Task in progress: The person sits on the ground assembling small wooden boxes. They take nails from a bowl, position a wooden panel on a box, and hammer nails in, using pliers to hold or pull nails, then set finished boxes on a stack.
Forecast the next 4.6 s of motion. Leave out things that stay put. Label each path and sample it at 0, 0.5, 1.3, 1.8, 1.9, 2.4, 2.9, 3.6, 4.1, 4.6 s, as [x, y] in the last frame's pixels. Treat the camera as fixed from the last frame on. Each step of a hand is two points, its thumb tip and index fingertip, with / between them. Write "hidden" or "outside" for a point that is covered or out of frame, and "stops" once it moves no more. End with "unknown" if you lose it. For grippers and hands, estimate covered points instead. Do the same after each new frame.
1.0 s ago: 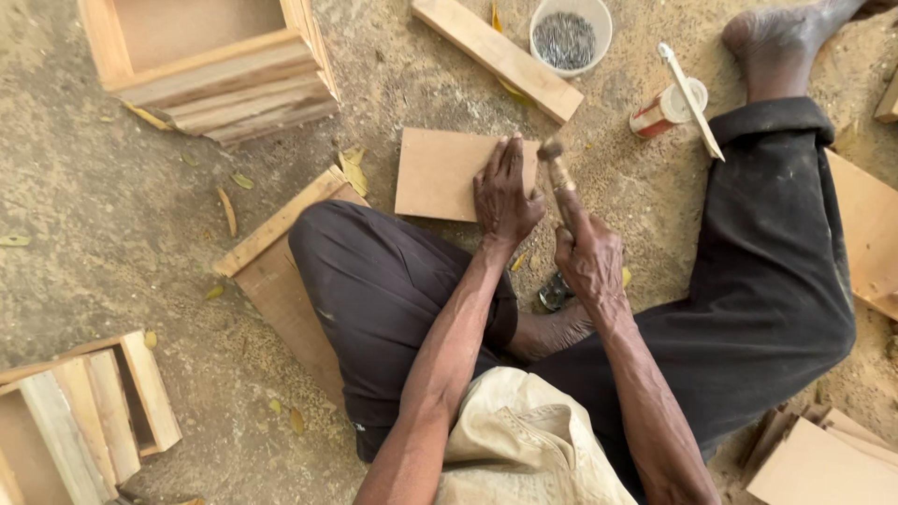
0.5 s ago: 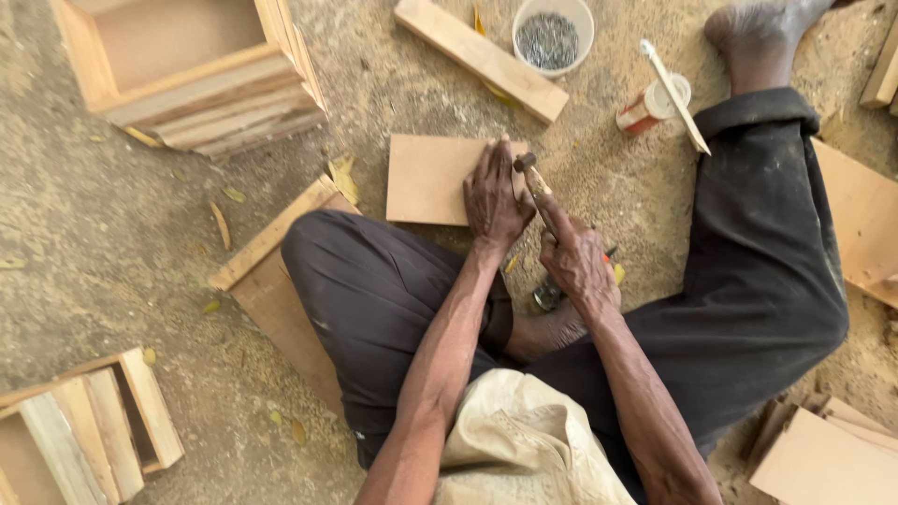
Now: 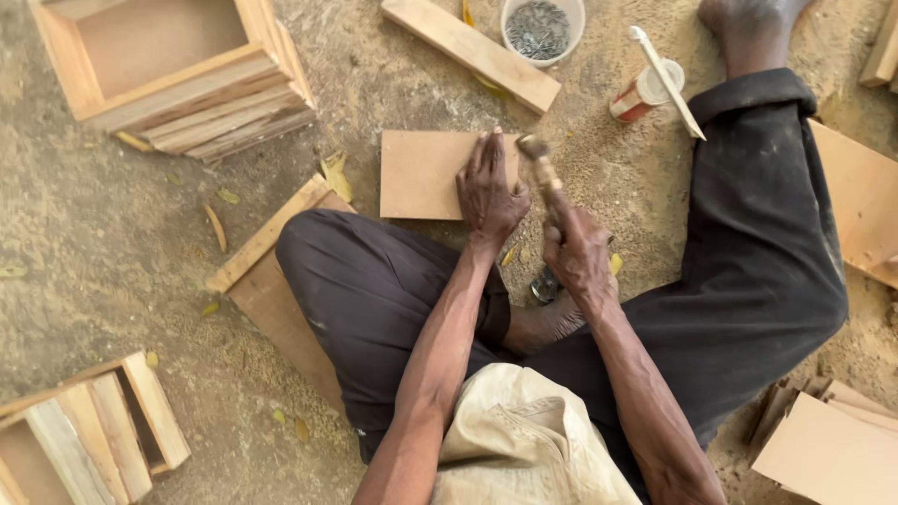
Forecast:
small hammer with wooden handle: [553, 189] [551, 187] [547, 184] [543, 189] [550, 183] [545, 179] [557, 183] [583, 202] [581, 204] [579, 210]
shallow wooden box with tan bottom panel: [449, 175] [448, 176] [449, 174] [450, 176] [450, 175] [449, 174] [448, 173] [447, 162] [466, 160] [501, 185]
left hand: [516, 187]/[494, 136] [514, 184]/[494, 133] [512, 183]/[495, 134] [515, 185]/[495, 133] [515, 185]/[495, 132] [521, 180]/[496, 132] [536, 185]/[496, 125] [445, 210]/[487, 136] [471, 205]/[485, 116] [472, 207]/[481, 169]
right hand: [558, 216]/[552, 189] [552, 222]/[555, 180] [548, 225]/[543, 183] [547, 226]/[543, 188] [550, 217]/[550, 179] [548, 227]/[543, 184] [550, 224]/[553, 177] [552, 212]/[571, 179] [554, 203]/[579, 171] [548, 188]/[531, 184]

